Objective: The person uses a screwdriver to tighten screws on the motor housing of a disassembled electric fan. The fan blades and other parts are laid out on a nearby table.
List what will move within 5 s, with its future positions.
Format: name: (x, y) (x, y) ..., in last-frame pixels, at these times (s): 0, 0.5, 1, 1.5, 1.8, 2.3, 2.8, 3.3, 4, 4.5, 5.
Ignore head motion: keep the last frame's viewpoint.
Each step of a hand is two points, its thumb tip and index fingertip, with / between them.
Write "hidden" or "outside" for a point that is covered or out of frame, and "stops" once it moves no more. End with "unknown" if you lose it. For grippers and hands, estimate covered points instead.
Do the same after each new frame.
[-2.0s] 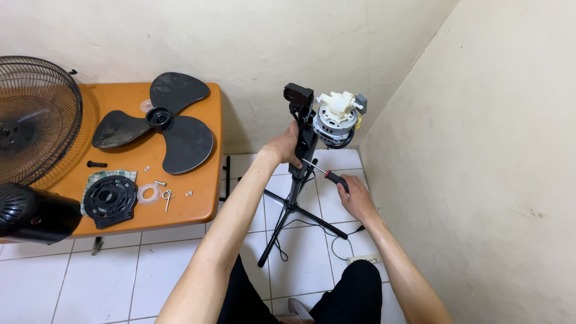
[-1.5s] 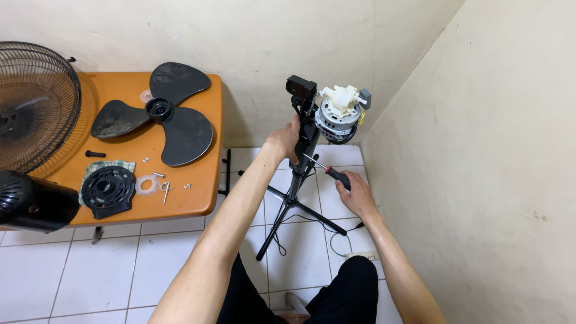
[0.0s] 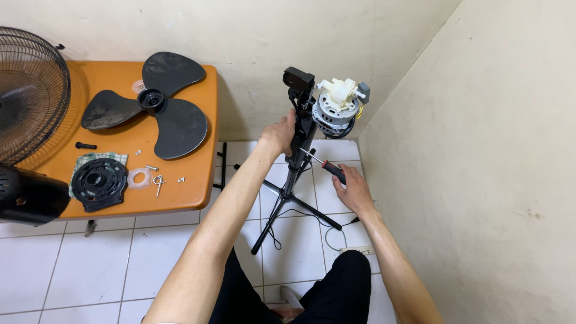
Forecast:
left hand: (287, 157)/(290, 108) (287, 156)/(290, 108) (287, 155)/(291, 108) (295, 149)/(294, 110) (305, 132)/(293, 109) (302, 127)/(293, 112) stops

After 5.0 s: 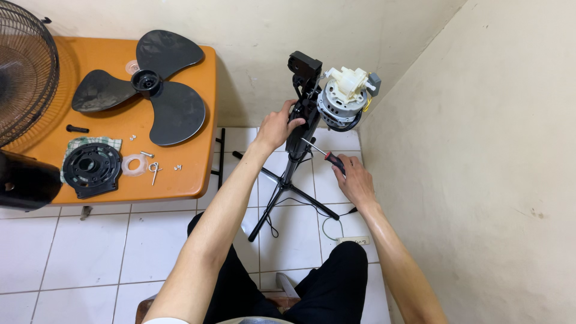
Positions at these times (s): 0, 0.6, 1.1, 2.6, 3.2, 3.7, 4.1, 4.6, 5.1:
left hand: (304, 120)/(295, 101) (306, 124)/(294, 101) (320, 129)/(297, 101) (311, 131)/(294, 99) stops

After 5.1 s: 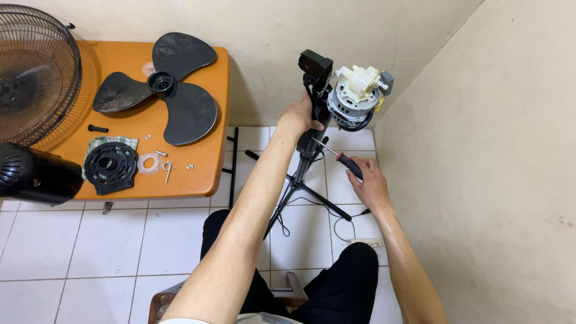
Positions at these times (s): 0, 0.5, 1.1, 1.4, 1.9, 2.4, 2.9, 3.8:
screwdriver with black and red handle: (340, 157) (340, 157) (341, 158) (345, 161) (351, 172) (352, 184) (334, 194) (268, 177)
small silver screw: hidden hidden hidden hidden (319, 150) (315, 157) (300, 162) (203, 164)
right hand: (349, 172)/(352, 159) (349, 174)/(353, 162) (351, 173)/(353, 161) (354, 177)/(356, 165) (360, 188)/(363, 175) (360, 201)/(364, 188) (343, 211)/(348, 196) (275, 195)/(280, 181)

